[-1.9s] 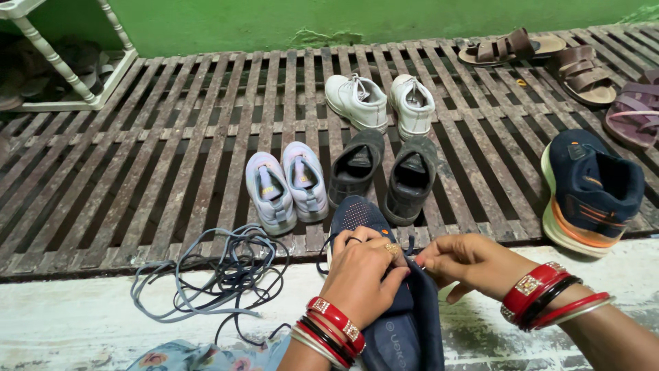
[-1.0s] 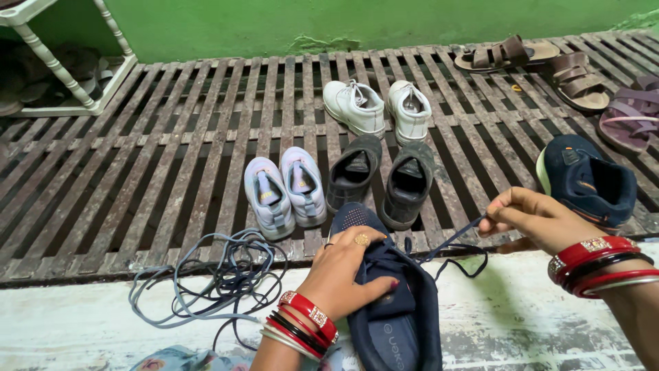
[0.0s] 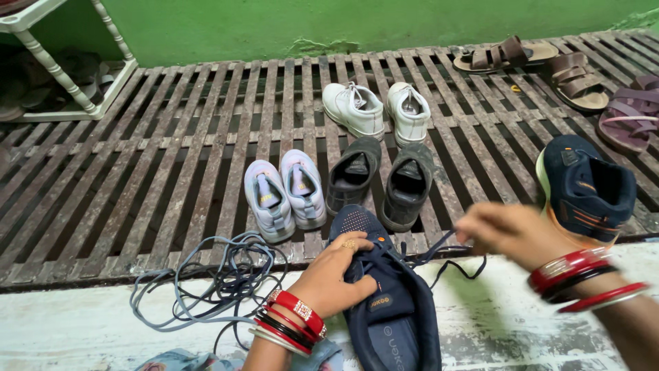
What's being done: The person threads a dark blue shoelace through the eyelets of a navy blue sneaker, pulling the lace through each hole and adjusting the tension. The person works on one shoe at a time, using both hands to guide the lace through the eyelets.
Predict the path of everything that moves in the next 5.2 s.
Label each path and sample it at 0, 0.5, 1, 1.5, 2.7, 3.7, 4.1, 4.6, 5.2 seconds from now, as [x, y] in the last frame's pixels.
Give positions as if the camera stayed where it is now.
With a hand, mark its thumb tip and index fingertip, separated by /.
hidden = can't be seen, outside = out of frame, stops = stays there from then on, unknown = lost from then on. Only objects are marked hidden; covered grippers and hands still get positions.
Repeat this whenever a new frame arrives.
dark blue shoelace: [441, 249] [439, 259] [440, 256] [444, 248] [422, 265] [450, 231] [428, 263] [434, 260] [415, 261]
left hand: [371, 282]/[368, 248] [373, 283]/[366, 242] [375, 282]/[365, 241] [376, 284]/[367, 243] [360, 243]/[337, 224] [359, 230]/[350, 232] [364, 239]/[354, 245] [375, 227]/[390, 226] [374, 258]/[374, 253]
right hand: [461, 224]/[461, 239] [448, 254]/[441, 225] [445, 246]/[448, 252] [470, 234]/[466, 215] [428, 260]/[414, 230] [556, 150]/[534, 148] [435, 265]/[398, 252] [448, 250]/[412, 245] [427, 276]/[417, 265]

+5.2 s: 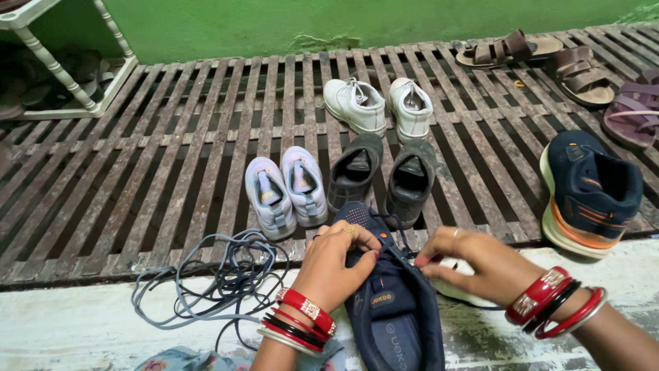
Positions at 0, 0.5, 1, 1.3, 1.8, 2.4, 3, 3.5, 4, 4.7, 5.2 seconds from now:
left hand: [374, 256]/[374, 251] [374, 267]/[372, 266] [384, 272]/[382, 271] [384, 268]/[382, 268] [388, 269]/[385, 269] [396, 279]/[395, 271] [396, 274]/[394, 269] stops
right hand: [427, 274]/[418, 263] [424, 270]/[423, 260] [426, 265]/[432, 268] [420, 272]/[418, 259] [420, 268]/[417, 260] [422, 264]/[419, 271] [419, 265]/[423, 258] [430, 275]/[420, 251] [420, 269]/[420, 250] [423, 261]/[432, 279] [421, 258]/[427, 274]

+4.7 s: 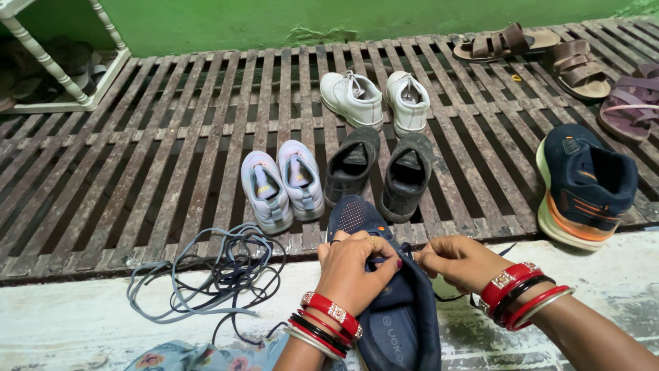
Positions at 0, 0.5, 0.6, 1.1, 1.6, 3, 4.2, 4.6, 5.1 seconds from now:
left hand: [397, 265]/[393, 265] [396, 266]/[394, 265] [396, 266]/[394, 265] [396, 265]/[394, 265] [398, 268]/[395, 267] [370, 245]/[377, 244] [395, 262]/[393, 243] [373, 223]/[373, 229] [345, 210]/[342, 222]
right hand: [420, 257]/[429, 274] [419, 253]/[424, 269] [423, 258]/[421, 249] [423, 266]/[417, 255] [420, 261]/[426, 256] [429, 252]/[434, 274] [421, 235]/[403, 238] [445, 213]/[426, 213] [470, 194]/[455, 191]

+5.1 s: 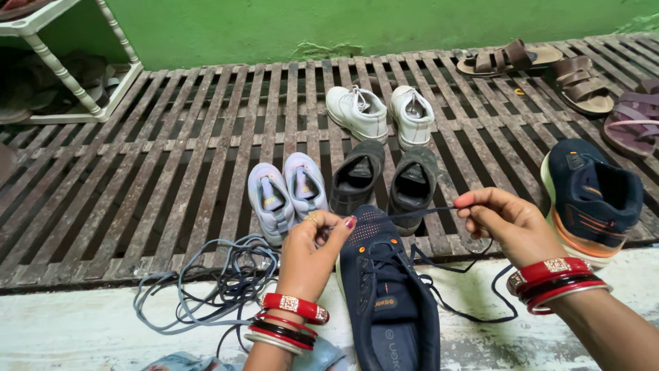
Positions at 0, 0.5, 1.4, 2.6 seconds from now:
navy sneaker with dotted toe: [387, 292] [390, 294] [386, 293] [400, 297]
dark blue shoelace: [429, 260] [413, 261] [401, 274] [394, 278]
left hand: [350, 223]/[347, 234] [396, 256]/[387, 263] [378, 320]/[346, 283] [380, 293]/[378, 283]
right hand: [473, 208]/[458, 205] [404, 272]/[392, 239] [402, 285]/[401, 275] [404, 301]/[408, 289]

